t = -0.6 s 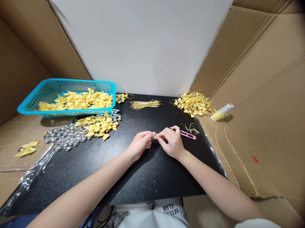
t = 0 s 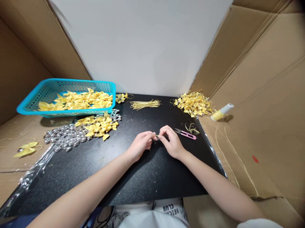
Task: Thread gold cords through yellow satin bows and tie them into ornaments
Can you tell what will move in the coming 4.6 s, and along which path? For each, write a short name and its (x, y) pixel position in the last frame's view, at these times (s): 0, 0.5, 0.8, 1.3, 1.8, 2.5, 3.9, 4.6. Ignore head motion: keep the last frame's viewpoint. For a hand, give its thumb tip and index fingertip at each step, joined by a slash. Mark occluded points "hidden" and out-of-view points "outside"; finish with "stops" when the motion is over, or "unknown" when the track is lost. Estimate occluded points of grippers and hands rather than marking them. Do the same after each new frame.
left hand: (117, 135)/(116, 142) (119, 136)/(117, 142) (118, 138)/(117, 145) (118, 145)/(120, 141) (123, 143)/(121, 145) stops
right hand: (120, 137)/(122, 140) (125, 131)/(124, 133) (128, 129)/(127, 131) (125, 135)/(124, 135) (123, 138)/(126, 142) (124, 137)/(126, 137) (122, 143)/(129, 138) (123, 140)/(131, 136)

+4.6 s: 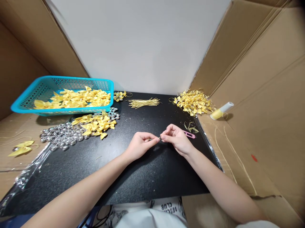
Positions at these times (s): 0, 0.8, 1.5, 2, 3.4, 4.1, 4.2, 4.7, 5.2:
right hand: (122, 139)/(129, 135) (124, 136)/(131, 133) (124, 134)/(123, 134) (122, 137)/(126, 134) (122, 141)/(120, 142) (124, 137)/(124, 140) (125, 135)/(125, 139) (123, 135)/(123, 138) (124, 134)/(124, 135)

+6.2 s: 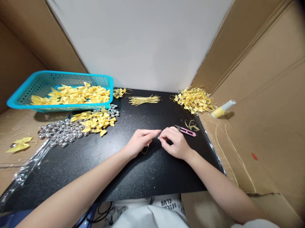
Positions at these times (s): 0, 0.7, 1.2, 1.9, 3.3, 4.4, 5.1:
gold cord: (152, 142) (154, 141) (157, 135) (156, 134) (156, 134) (155, 136) (155, 137)
left hand: (119, 134)/(122, 134) (120, 138)/(119, 144) (118, 137)/(118, 141) (117, 136)/(116, 140) (116, 139)/(116, 142) (116, 143)/(116, 146) (114, 142)/(114, 146)
right hand: (122, 140)/(122, 144) (120, 141)/(120, 139) (120, 137)/(122, 137) (119, 137)/(122, 140) (122, 135)/(122, 139) (120, 136)/(120, 141) (119, 137)/(120, 142)

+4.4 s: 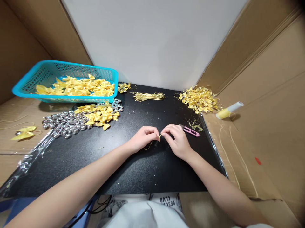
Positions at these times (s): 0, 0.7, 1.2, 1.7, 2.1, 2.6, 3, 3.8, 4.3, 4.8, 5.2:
left hand: (119, 140)/(119, 144) (117, 140)/(117, 143) (118, 142)/(118, 145) (119, 142)/(118, 144) (119, 141)/(119, 144) (120, 137)/(118, 141) (122, 136)/(119, 141) (122, 138)/(122, 142) (123, 141)/(122, 145) (124, 139)/(126, 139) (126, 141)/(125, 142)
right hand: (124, 134)/(123, 138) (123, 135)/(123, 139) (123, 136)/(122, 140) (123, 136)/(122, 139) (124, 135)/(121, 139) (125, 136)/(119, 136) (124, 135)/(121, 138) (125, 132)/(124, 131) (128, 130)/(126, 130) (126, 132)/(124, 134) (125, 135)/(122, 135)

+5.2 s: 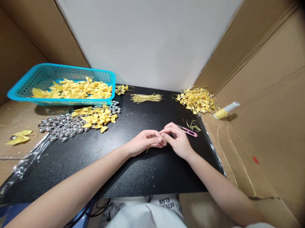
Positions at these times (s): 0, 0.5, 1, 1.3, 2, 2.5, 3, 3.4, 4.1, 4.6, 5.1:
left hand: (124, 142)/(123, 144) (122, 138)/(119, 140) (122, 140)/(116, 141) (121, 142)/(116, 141) (124, 141)/(118, 144) (123, 142)/(118, 145) (122, 142)/(118, 144) (123, 141)/(118, 144) (125, 141)/(117, 146) (124, 141)/(116, 146) (123, 142)/(116, 148)
right hand: (122, 136)/(120, 137) (121, 137)/(119, 138) (122, 138)/(119, 139) (126, 133)/(123, 136) (121, 144)/(123, 142) (120, 141)/(123, 143) (122, 140)/(124, 142) (120, 140)/(123, 143) (122, 139)/(123, 142) (128, 135)/(127, 130) (120, 142)/(126, 136)

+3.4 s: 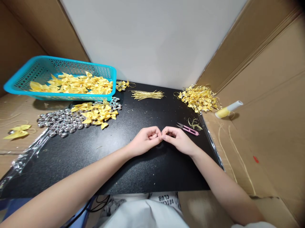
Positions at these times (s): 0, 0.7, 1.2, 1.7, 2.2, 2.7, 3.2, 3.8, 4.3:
left hand: (125, 139)/(119, 142) (127, 139)/(118, 144) (125, 139)/(117, 144) (125, 140)/(117, 146) (123, 138)/(116, 143) (124, 138)/(116, 143) (120, 140)/(118, 141) (122, 132)/(121, 137) (124, 133)/(125, 139)
right hand: (121, 137)/(124, 140) (123, 137)/(125, 140) (130, 133)/(128, 128) (121, 140)/(127, 134) (128, 132)/(133, 131) (125, 138)/(122, 134) (127, 133)/(126, 137) (136, 129)/(139, 126) (148, 132)/(151, 133)

